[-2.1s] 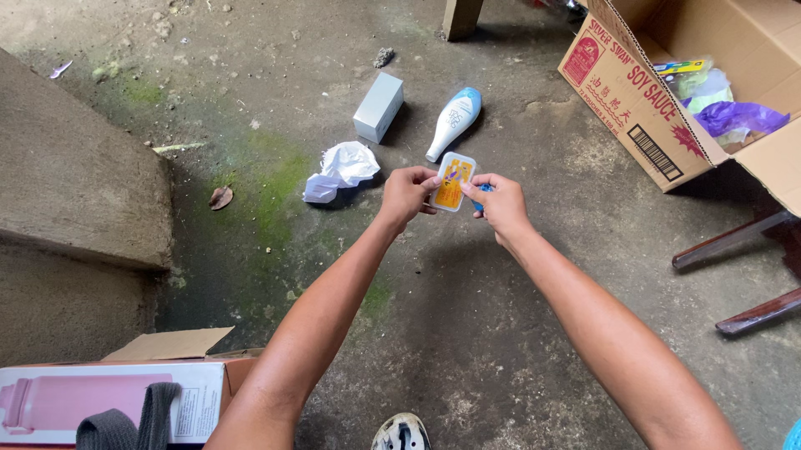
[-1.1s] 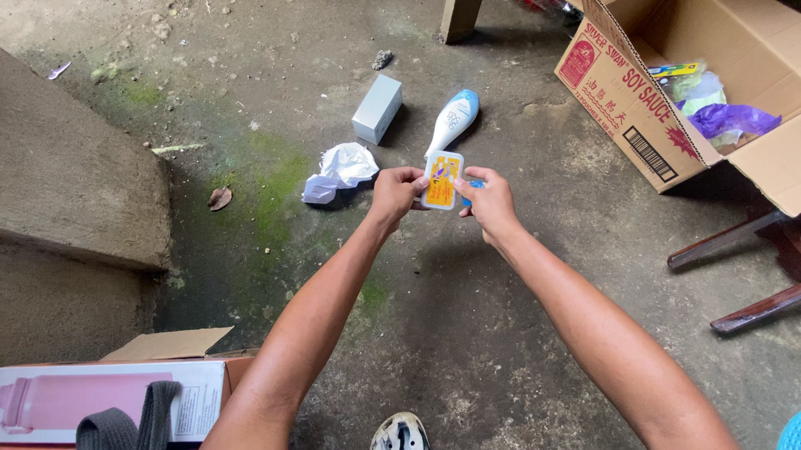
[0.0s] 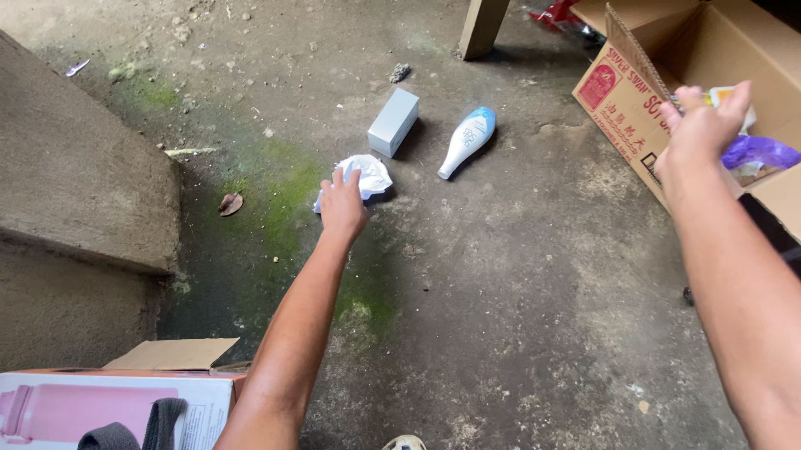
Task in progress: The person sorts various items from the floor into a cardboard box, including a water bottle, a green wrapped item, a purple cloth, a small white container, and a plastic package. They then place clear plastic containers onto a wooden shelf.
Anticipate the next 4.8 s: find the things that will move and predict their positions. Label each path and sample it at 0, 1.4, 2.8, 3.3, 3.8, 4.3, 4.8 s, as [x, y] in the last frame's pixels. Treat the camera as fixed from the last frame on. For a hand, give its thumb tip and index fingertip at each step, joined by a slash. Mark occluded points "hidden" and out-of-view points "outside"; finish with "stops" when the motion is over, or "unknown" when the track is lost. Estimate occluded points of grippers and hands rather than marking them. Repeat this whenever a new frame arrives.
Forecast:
crumpled white paper: [363, 177] [434, 187] [768, 134] stops
white and blue bottle: [468, 140] [469, 144] [717, 82] stops
small white rectangular container: [393, 122] [393, 122] [457, 159] [554, 39] [731, 126] stops
cardboard soy sauce box: [701, 112] [701, 112] [701, 112] [701, 116] [693, 93] stops
left hand: [354, 207]/[357, 173] [406, 165]/[400, 144] [495, 167]/[504, 152] [567, 69]/[565, 74] [757, 127]/[721, 140] outside outside
right hand: [690, 94]/[742, 82] [459, 185]/[453, 168] [729, 176]/[758, 137] [686, 205]/[700, 173] outside outside outside

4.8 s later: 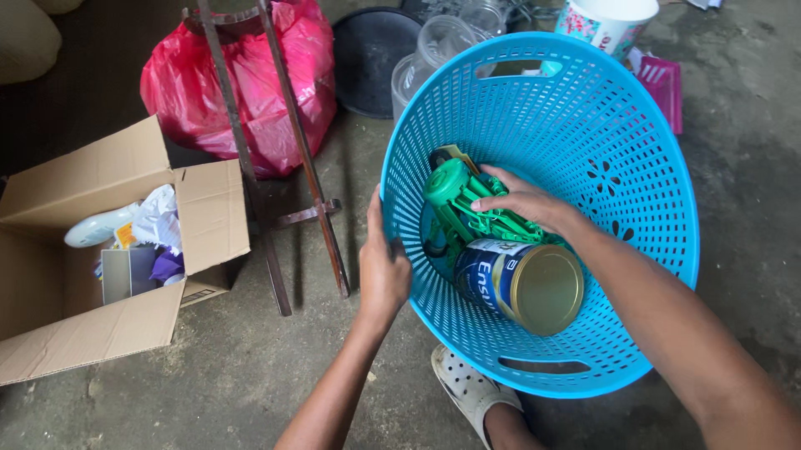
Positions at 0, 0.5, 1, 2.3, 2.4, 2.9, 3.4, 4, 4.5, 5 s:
blue plastic laundry basket: [538, 219] [558, 232] [547, 213] [387, 253] [309, 292] outside [141, 373] stops
green plastic clip hanger: [478, 209] [495, 214] [494, 172] outside outside outside outside outside hidden hidden
large frosted plastic jar: [411, 85] [411, 85] [411, 85] [411, 85] [411, 85] [411, 85] [411, 85] [426, 106] [397, 113] [371, 140]
narrow clear plastic jar: [441, 48] [441, 48] [441, 48] [441, 48] [441, 48] [441, 48] [441, 48] [445, 60] [386, 52] [357, 75]
left hand: [390, 245]/[372, 182] [402, 251]/[391, 185] [395, 234]/[385, 170] [200, 347]/[209, 333] [95, 423]/[111, 412] outside outside [298, 219]/[260, 205] [340, 193]/[303, 168] [374, 154]/[359, 129]
right hand: [475, 207]/[484, 168] [488, 234]/[496, 166] [506, 227]/[552, 219] [459, 152]/[453, 135] [391, 183]/[384, 158] [108, 399]/[119, 388] [109, 351]/[101, 316] [412, 129]/[406, 92] [408, 119]/[399, 108] [409, 116]/[406, 109]

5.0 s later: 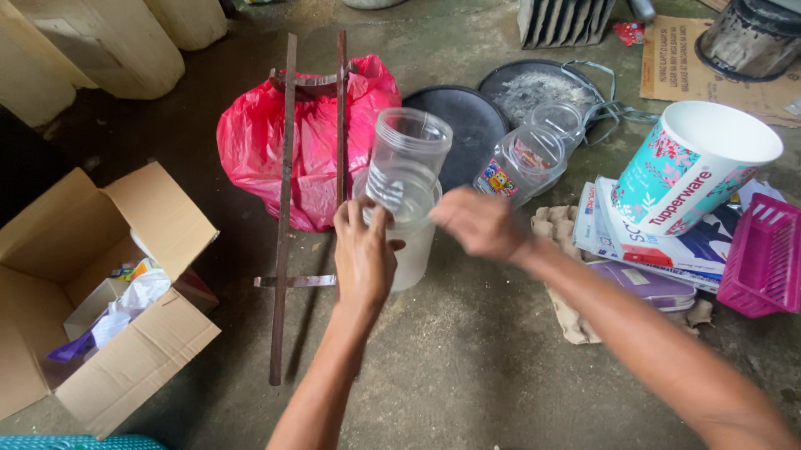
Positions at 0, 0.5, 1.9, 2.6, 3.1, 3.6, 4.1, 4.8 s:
narrow clear plastic jar: [407, 156] [362, 145] hidden hidden hidden hidden hidden hidden
left hand: [400, 244]/[388, 218] [386, 236]/[364, 213] unknown
right hand: [445, 214]/[444, 207] [539, 159]/[542, 153] unknown

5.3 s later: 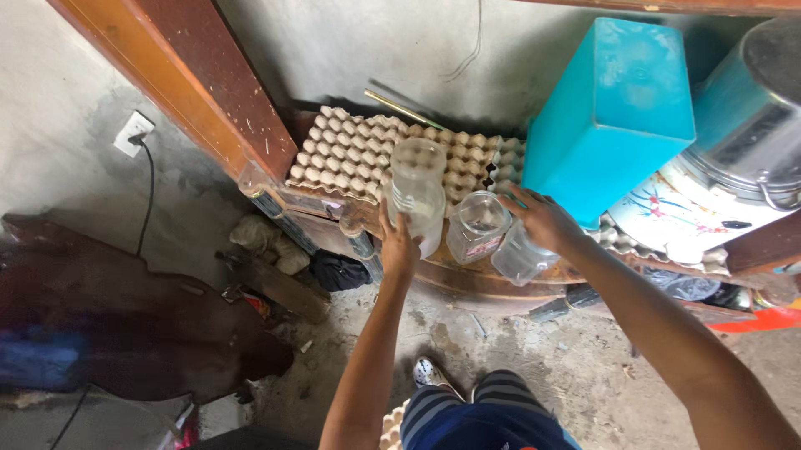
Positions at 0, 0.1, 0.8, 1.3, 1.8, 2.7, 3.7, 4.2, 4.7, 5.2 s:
large frosted plastic jar: [417, 219] [417, 214] [415, 220] [415, 220] [415, 220] [414, 220] [427, 216] [423, 223] [408, 203] [357, 152]
narrow clear plastic jar: [418, 172] [418, 166] [420, 176] [420, 176] [420, 176] [419, 178] [482, 124] [474, 169] [461, 154] [448, 149]
left hand: [421, 238]/[406, 212] [423, 241]/[405, 213] [401, 258]/[373, 238] [360, 190]/[344, 161] [323, 177]/[302, 149] [416, 199]/[415, 140] [415, 228]/[413, 214] [409, 237]/[415, 224] [400, 203]/[395, 207] [323, 153]/[333, 145]
right hand: [534, 223]/[500, 196] [534, 226]/[506, 195] outside outside/[544, 442] [492, 427]/[501, 433] [516, 369]/[504, 357] [475, 151]/[488, 138] [469, 184]/[474, 174] [462, 173]/[468, 169] [444, 166]/[459, 143]

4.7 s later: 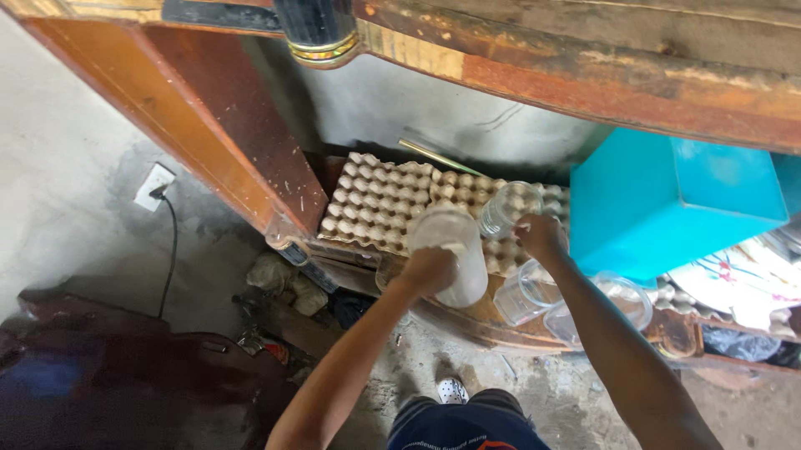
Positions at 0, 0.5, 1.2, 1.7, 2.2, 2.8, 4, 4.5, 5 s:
large frosted plastic jar: [448, 256] [404, 214] [175, 79] outside outside outside outside outside hidden
narrow clear plastic jar: [509, 210] [502, 211] [434, 234] stops
left hand: [452, 269]/[446, 272] [384, 232]/[393, 222] outside outside outside outside outside outside unknown
right hand: [513, 230]/[517, 225] [499, 228]/[514, 204] [44, 268]/[144, 151] outside outside outside outside outside outside

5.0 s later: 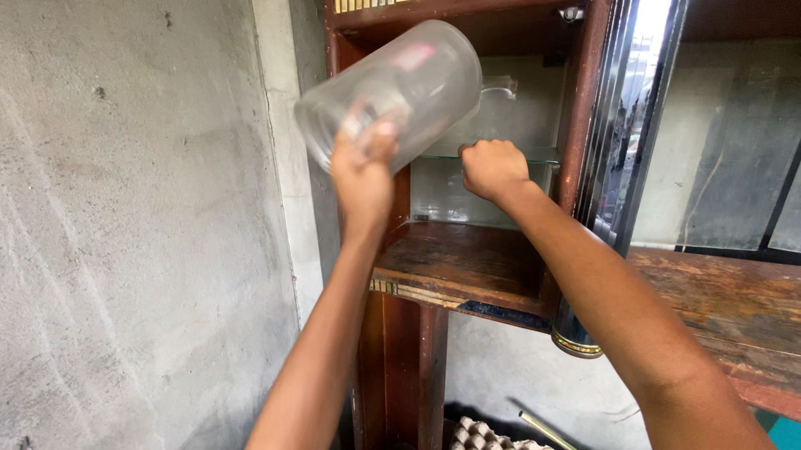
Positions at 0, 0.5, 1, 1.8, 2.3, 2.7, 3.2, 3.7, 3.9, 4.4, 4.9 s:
large frosted plastic jar: [390, 100] [399, 110] [400, 107] [396, 113] [359, 172] [321, 156] [290, 154] [173, 146] [159, 148] [113, 147] [207, 165]
glass shelf panel: [461, 156] [472, 154] [469, 153] [461, 159] [451, 159] [447, 155] [447, 150] [401, 186] [374, 214] [388, 287] [423, 284]
left hand: [388, 127]/[370, 105] [423, 140]/[406, 116] [422, 145]/[407, 146] [383, 159]/[392, 147] [316, 225]/[337, 209] [274, 216]/[298, 196] [252, 218]/[272, 194] [121, 227]/[155, 190] [99, 238]/[140, 201] [40, 247]/[95, 208] [152, 237]/[189, 211]
right hand: [476, 171]/[474, 166] [481, 171]/[478, 161] [480, 169]/[476, 160] [468, 176]/[460, 152] [483, 166]/[491, 151] [465, 162]/[463, 156] [462, 155]/[465, 160] [438, 196]/[437, 185] [427, 216]/[424, 204] [428, 279]/[428, 276] [436, 304]/[445, 291]

